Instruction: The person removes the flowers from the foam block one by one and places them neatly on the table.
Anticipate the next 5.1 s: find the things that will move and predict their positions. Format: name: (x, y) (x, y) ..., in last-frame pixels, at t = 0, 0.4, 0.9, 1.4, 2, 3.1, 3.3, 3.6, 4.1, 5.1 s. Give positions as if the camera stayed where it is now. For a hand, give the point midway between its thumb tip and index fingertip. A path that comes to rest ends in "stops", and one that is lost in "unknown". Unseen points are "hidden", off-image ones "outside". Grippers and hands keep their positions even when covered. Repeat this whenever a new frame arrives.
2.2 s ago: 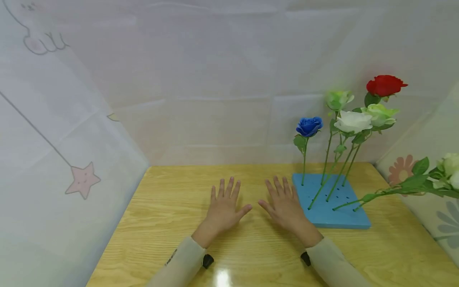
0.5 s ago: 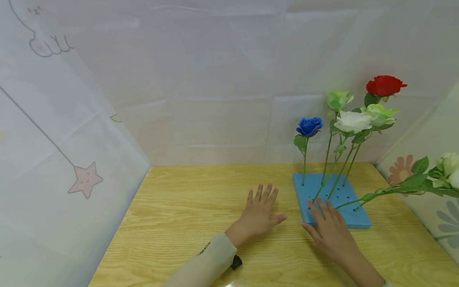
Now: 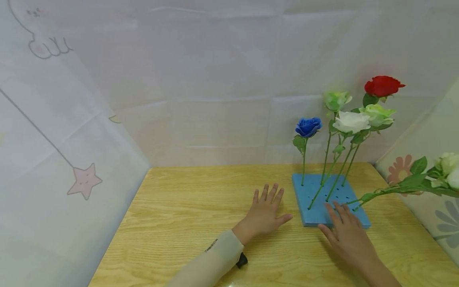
left hand: (282, 201) (290, 202) (300, 203) unknown
right hand: (316, 214) (327, 217) (344, 223) (357, 221) (356, 213) (351, 211) (349, 212) (348, 211) (347, 209) (344, 210)

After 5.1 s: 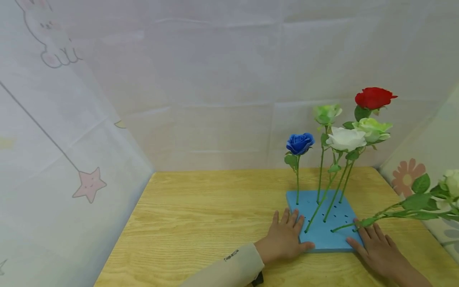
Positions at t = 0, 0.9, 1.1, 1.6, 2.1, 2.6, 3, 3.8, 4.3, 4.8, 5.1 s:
small white rose: (331, 179) (331, 179) (331, 179) (331, 179) (331, 181) (322, 173) (311, 167) (279, 172) (274, 186) (273, 197) (272, 204)
left hand: (305, 230) (316, 207) (316, 205) (318, 202) (319, 205) (315, 199) (303, 192) (277, 192) (272, 199) (270, 206) (270, 210)
right hand: (345, 228) (346, 234) (348, 238) (343, 243) stops

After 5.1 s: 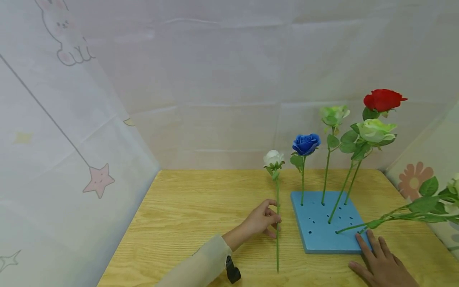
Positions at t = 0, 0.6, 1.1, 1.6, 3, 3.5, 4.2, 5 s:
small white rose: (278, 203) (279, 212) (279, 214) (281, 212) (287, 211) stops
left hand: (275, 210) (276, 216) (276, 216) (277, 214) (299, 213) (320, 218) (341, 224) (352, 225)

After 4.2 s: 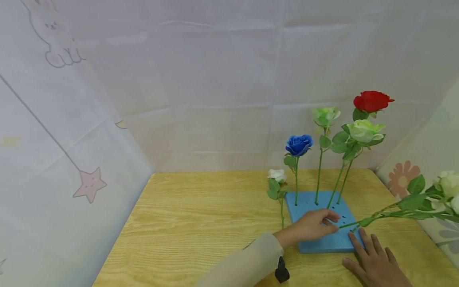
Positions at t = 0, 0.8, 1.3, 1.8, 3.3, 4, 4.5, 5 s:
leafy white rose: (402, 213) (402, 213) (403, 213) (401, 207) (346, 173) (317, 177) (287, 174) (268, 179)
left hand: (334, 223) (345, 224) (350, 225) (347, 225) (332, 213) (303, 214) (279, 210) (262, 210)

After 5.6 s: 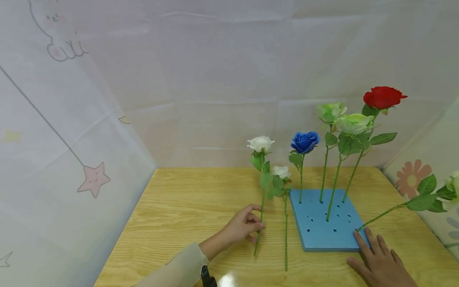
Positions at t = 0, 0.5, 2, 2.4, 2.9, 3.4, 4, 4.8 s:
leafy white rose: (264, 191) (261, 200) (259, 209) stops
left hand: (258, 217) (256, 222) (256, 225) (256, 223) (253, 221) (262, 223) (284, 224) (314, 226)

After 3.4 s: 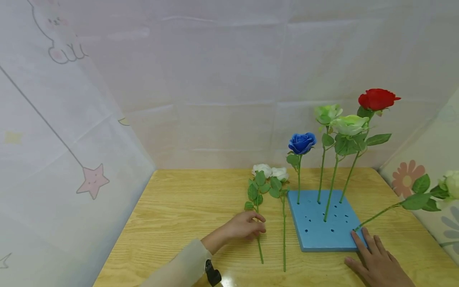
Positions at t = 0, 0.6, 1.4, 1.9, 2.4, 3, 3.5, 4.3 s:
left hand: (260, 223) (282, 225) (311, 226) (330, 225) (345, 223) (358, 219) (366, 220) (371, 221)

